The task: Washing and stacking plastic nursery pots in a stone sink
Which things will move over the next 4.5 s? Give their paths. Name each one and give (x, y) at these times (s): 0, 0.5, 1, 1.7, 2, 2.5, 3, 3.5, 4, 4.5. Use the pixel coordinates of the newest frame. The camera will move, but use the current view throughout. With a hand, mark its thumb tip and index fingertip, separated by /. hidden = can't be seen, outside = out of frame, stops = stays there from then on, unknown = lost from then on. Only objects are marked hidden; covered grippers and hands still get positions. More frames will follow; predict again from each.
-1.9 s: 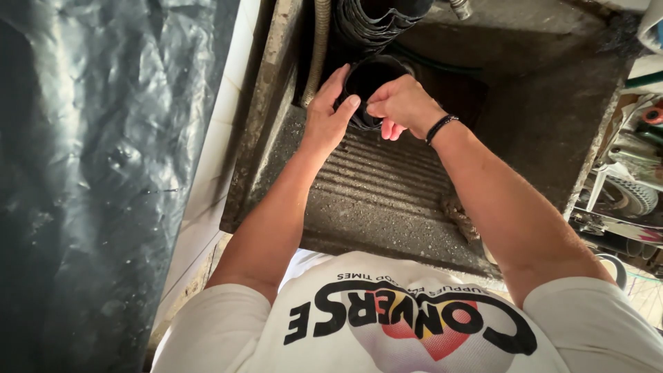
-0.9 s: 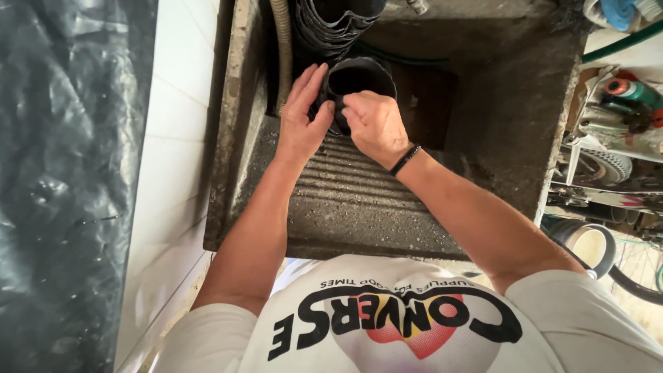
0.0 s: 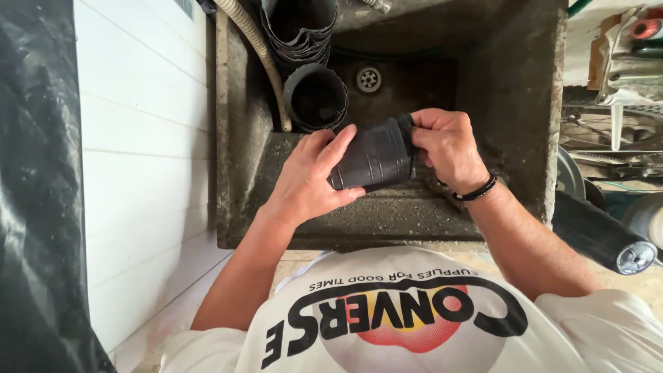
gray plastic pot with thin ridges: (371, 155) (382, 162) (391, 142) (379, 100) (397, 95) (395, 104) (376, 106) (400, 96) hidden hidden
black plastic pot with a pale stain: hidden hidden (404, 130) (438, 103) hidden hidden hidden hidden hidden hidden
smooth black plastic pot: hidden hidden hidden hidden hidden (448, 100) (454, 87) (518, 85) (488, 82) (475, 77)
left hand: (357, 193)/(353, 127) (370, 199)/(343, 137) (377, 170)/(354, 119) (357, 121)/(331, 76) (370, 118)/(346, 71) (377, 125)/(354, 82) (356, 117)/(338, 82) (412, 130)/(420, 93) (477, 90)/(464, 53) (457, 79)/(453, 54)
right hand: (408, 135)/(398, 132) (418, 130)/(421, 130) (442, 111)/(438, 115) (481, 81)/(486, 68) (456, 86)/(452, 84) (449, 92)/(447, 100) (496, 68)/(503, 62) (562, 73)/(568, 78) (526, 74)/(528, 77) (519, 70)/(523, 73)

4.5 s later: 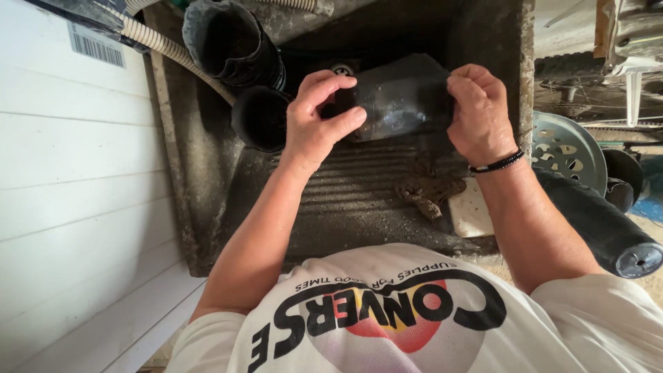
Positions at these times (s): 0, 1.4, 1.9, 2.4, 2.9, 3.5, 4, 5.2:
gray plastic pot with thin ridges: hidden hidden (337, 107) (350, 97) (336, 123) hidden hidden hidden
smooth black plastic pot: (392, 102) (343, 117) hidden hidden hidden hidden hidden hidden
glossy black plastic pot: (435, 91) (375, 73) (342, 74) (342, 74) (342, 74) hidden hidden hidden
smooth dark gray plastic pot: (261, 119) (261, 119) (261, 119) (261, 119) (261, 119) (257, 118) (254, 115) (296, 144)
left hand: (361, 113)/(353, 86) (311, 92)/(313, 74) (371, 135)/(358, 109) (340, 127)/(315, 94) (229, 138)/(217, 126) (251, 148)/(219, 117) (240, 154)/(211, 120) (271, 175)/(252, 127)
right hand: (450, 82)/(454, 85) (397, 66)/(400, 67) (394, 48)/(393, 57) (372, 104)/(378, 96) (330, 144)/(329, 124) (253, 134)/(269, 138) (254, 124)/(252, 121) (331, 131)/(331, 129)

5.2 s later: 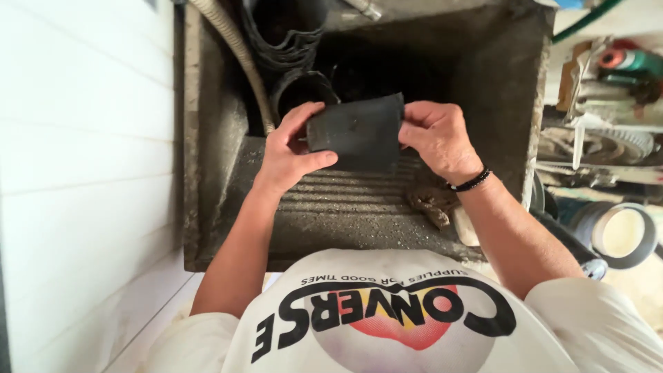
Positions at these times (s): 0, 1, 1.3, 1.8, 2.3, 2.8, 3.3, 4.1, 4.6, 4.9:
smooth dark gray plastic pot: (354, 133) (368, 56) stops
plain black plastic pot: (400, 116) (453, 67) (447, 72) (447, 72) (447, 72) hidden hidden hidden hidden hidden
gray plastic pot with a ribbed rim: (302, 93) (302, 93) (301, 105) (314, 112) (324, 117) (328, 104) (355, 129) (350, 126) (407, 140) (393, 138)
black plastic pot caked with soil: hidden hidden hidden hidden hidden hidden (392, 119) (437, 100) (487, 87) (435, 74)
left hand: (335, 160)/(320, 106) (305, 98)/(309, 78) (285, 143)/(261, 111) (297, 142)/(279, 104) (294, 143)/(281, 109) (263, 132)/(263, 93) (346, 140)/(334, 96) (348, 136)/(325, 98) (410, 135)/(384, 106) (398, 153)/(376, 113)
right hand: (395, 125)/(395, 123) (432, 91)/(431, 82) (300, 145)/(303, 137) (295, 133)/(295, 134) (292, 134)/(290, 135) (357, 110)/(361, 107) (406, 135)/(403, 129) (493, 107)/(495, 117) (524, 99)/(529, 121) (484, 99)/(481, 95)

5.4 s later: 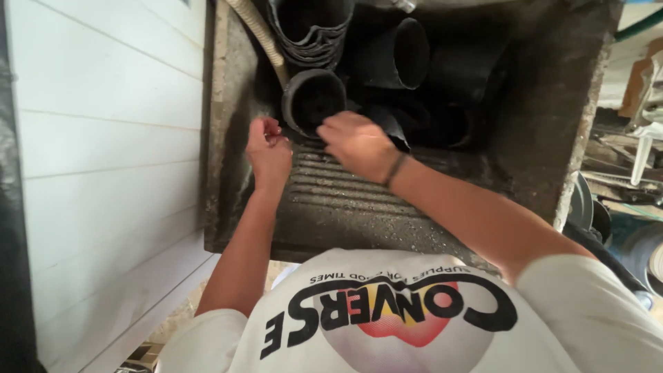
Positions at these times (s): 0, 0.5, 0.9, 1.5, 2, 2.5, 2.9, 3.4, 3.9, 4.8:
ribbed dark pot with a ragged rim: (314, 103) (315, 102) (326, 105) (342, 121) (383, 130) (357, 111) (363, 114) (386, 123) (372, 114) (417, 124)
black plastic pot: hidden hidden hidden hidden (426, 122) (453, 97) (504, 73) (461, 69) stops
dark gray plastic pot: hidden hidden hidden hidden hidden hidden hidden hidden (460, 105) (563, 46)
left hand: (282, 141)/(278, 128) (296, 140)/(283, 115) (304, 135)/(291, 110) (318, 147)/(297, 89) (352, 147)/(342, 104) (335, 124)/(317, 98) (330, 125)/(316, 99) (359, 134)/(344, 102) (347, 122)/(329, 96) (380, 115)/(372, 85)
right hand: (329, 146)/(325, 136) (303, 139)/(311, 143) (306, 122)/(306, 123) (382, 116)/(387, 107) (433, 132)/(433, 126) (505, 94)/(508, 100) (572, 61)/(570, 81) (435, 141)/(439, 134) (467, 116)/(467, 112) (542, 82)/(543, 68)

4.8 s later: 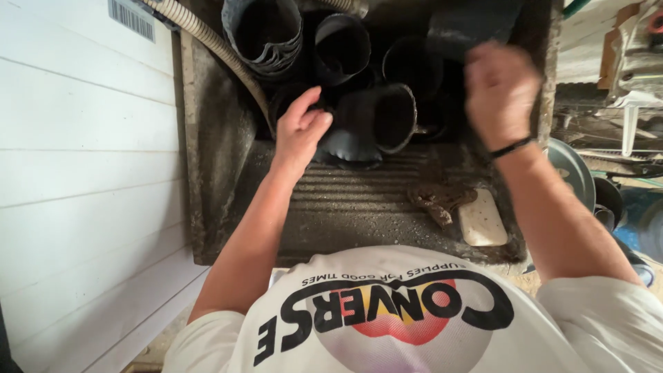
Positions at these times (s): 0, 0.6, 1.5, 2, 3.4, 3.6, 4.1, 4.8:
black plastic pot with a pale stain: (427, 117) (423, 106) (380, 118) (360, 169) stops
ribbed dark pot with a ragged rim: (373, 120) (356, 96) stops
dark gray plastic pot: (471, 29) (393, 38) stops
stack of nested black pots: hidden (295, 110) (295, 110) (295, 110) (295, 110) (295, 110) (290, 104) (309, 130)
left hand: (329, 115)/(320, 89) (302, 143)/(303, 132) (373, 136)/(351, 100) (385, 151)/(357, 100) (252, 123)/(253, 116) (260, 138)/(258, 128) (261, 140)/(257, 122) (274, 154)/(257, 118)
right hand: (480, 65)/(476, 51) (413, 105)/(404, 94) (466, 106)/(468, 113) (479, 103)/(488, 110) (408, 122)/(404, 115) (314, 136)/(305, 129) (295, 138)/(293, 138) (375, 119)/(375, 121)

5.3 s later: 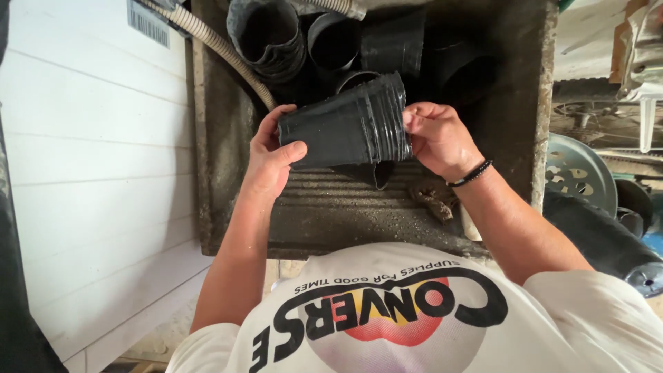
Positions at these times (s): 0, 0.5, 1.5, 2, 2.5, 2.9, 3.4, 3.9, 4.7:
stack of nested black pots: (344, 125) (355, 116) (346, 121) (353, 122) (320, 104) (375, 145) (403, 170) (398, 171) (387, 176)
gray plastic pot with a torn rim: hidden hidden hidden (406, 113) (436, 54) (414, 70) (428, 66) (401, 93) (371, 45)
left hand: (305, 147)/(289, 109) (325, 142)/(297, 102) (303, 148)/(279, 109) (313, 149)/(288, 107) (287, 140)/(263, 102) (331, 155)/(329, 102) (387, 166)/(384, 130) (371, 118)/(361, 66) (356, 174)/(352, 150)
right hand: (401, 116)/(402, 123) (421, 98)/(424, 101) (402, 110)/(400, 107) (394, 122)/(397, 120) (471, 49)/(470, 40) (452, 51)/(454, 54) (461, 50)/(469, 53) (442, 72)/(445, 71) (417, 182)/(429, 179)

